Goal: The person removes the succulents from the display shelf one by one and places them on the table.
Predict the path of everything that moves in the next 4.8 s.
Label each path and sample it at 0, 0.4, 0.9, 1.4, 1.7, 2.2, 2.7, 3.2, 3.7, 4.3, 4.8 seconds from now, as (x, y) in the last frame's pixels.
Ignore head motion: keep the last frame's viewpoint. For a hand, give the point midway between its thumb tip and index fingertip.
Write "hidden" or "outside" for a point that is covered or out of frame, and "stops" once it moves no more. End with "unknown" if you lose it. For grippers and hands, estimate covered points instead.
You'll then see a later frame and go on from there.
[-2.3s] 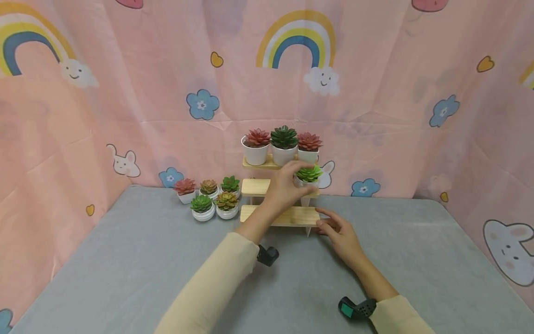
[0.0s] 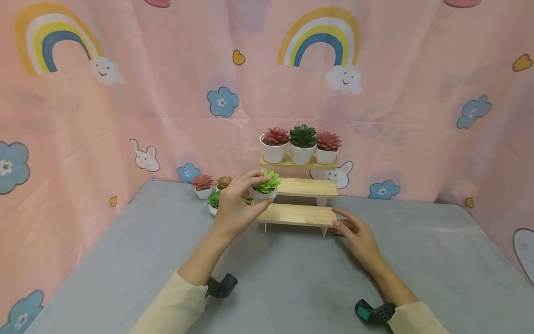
bright green succulent in small white pot: (266, 186) (234, 186) (203, 182) (197, 189) (195, 194) (198, 201) stops
left hand: (278, 189) (246, 187) (214, 182) (208, 188) (207, 194) (209, 201) (208, 201) (210, 199) (210, 200) (213, 178) (262, 148)

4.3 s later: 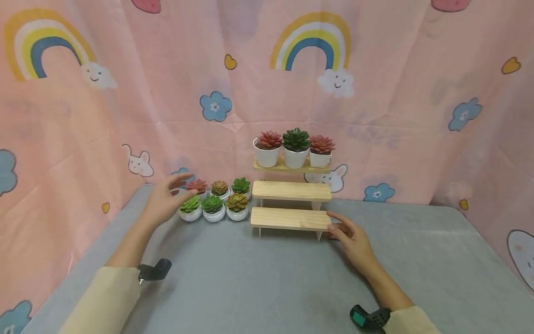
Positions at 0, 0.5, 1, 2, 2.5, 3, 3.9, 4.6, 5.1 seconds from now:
red succulent in round white pot: (268, 149) (268, 149) (268, 149) (268, 151) (263, 156) (247, 176) (225, 208) (233, 218) (235, 222)
left hand: (206, 182) (255, 152) (277, 135) (281, 145) (279, 154) (259, 173) (238, 204) (247, 216) (250, 221)

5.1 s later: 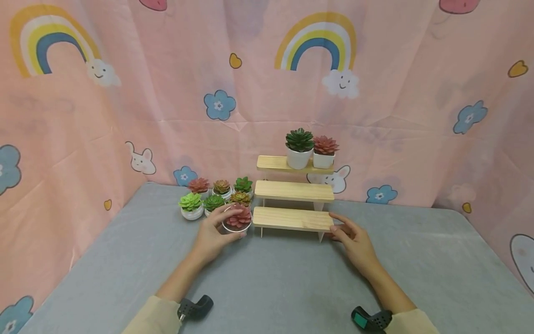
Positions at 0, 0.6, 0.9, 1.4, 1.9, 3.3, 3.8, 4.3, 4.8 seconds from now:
dark green succulent in round white pot: (299, 148) (299, 148) (299, 148) (299, 148) (299, 148) (300, 147) (297, 151) (280, 160) (246, 172)
left hand: (252, 221) (251, 222) (253, 221) (253, 213) (276, 177) (316, 144) (312, 145) (295, 156) (262, 170)

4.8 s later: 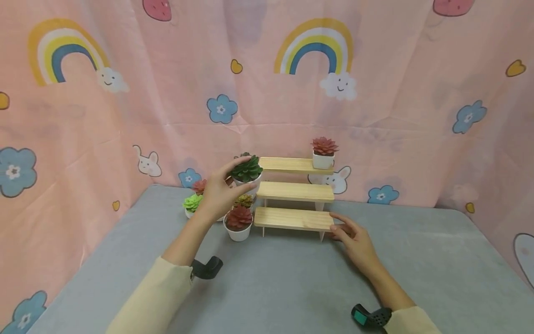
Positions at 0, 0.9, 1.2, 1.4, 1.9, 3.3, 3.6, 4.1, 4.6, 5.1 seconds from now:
dark green succulent in round white pot: (247, 173) (198, 196) (197, 200) (201, 206) (207, 216) (210, 222) stops
left hand: (262, 170) (213, 192) (213, 195) (216, 201) (222, 212) (220, 211) (222, 200) (263, 175) (306, 154) (333, 147)

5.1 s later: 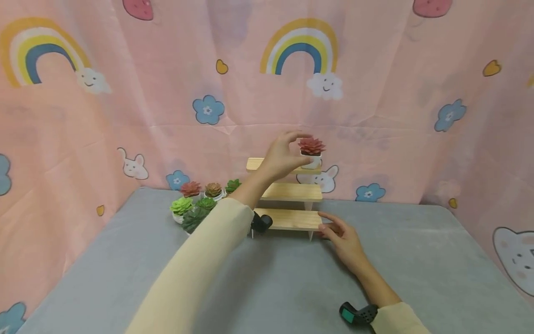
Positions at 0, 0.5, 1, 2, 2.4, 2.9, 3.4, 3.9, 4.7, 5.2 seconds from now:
red succulent in square white pot: (311, 152) (312, 152) (312, 154) (294, 179) (264, 182) (231, 191) (201, 192) (179, 200) (165, 216) (171, 225)
left hand: (319, 147) (327, 151) (327, 151) (307, 177) (278, 182) (244, 190) (213, 192) (188, 198) (176, 214) (181, 225)

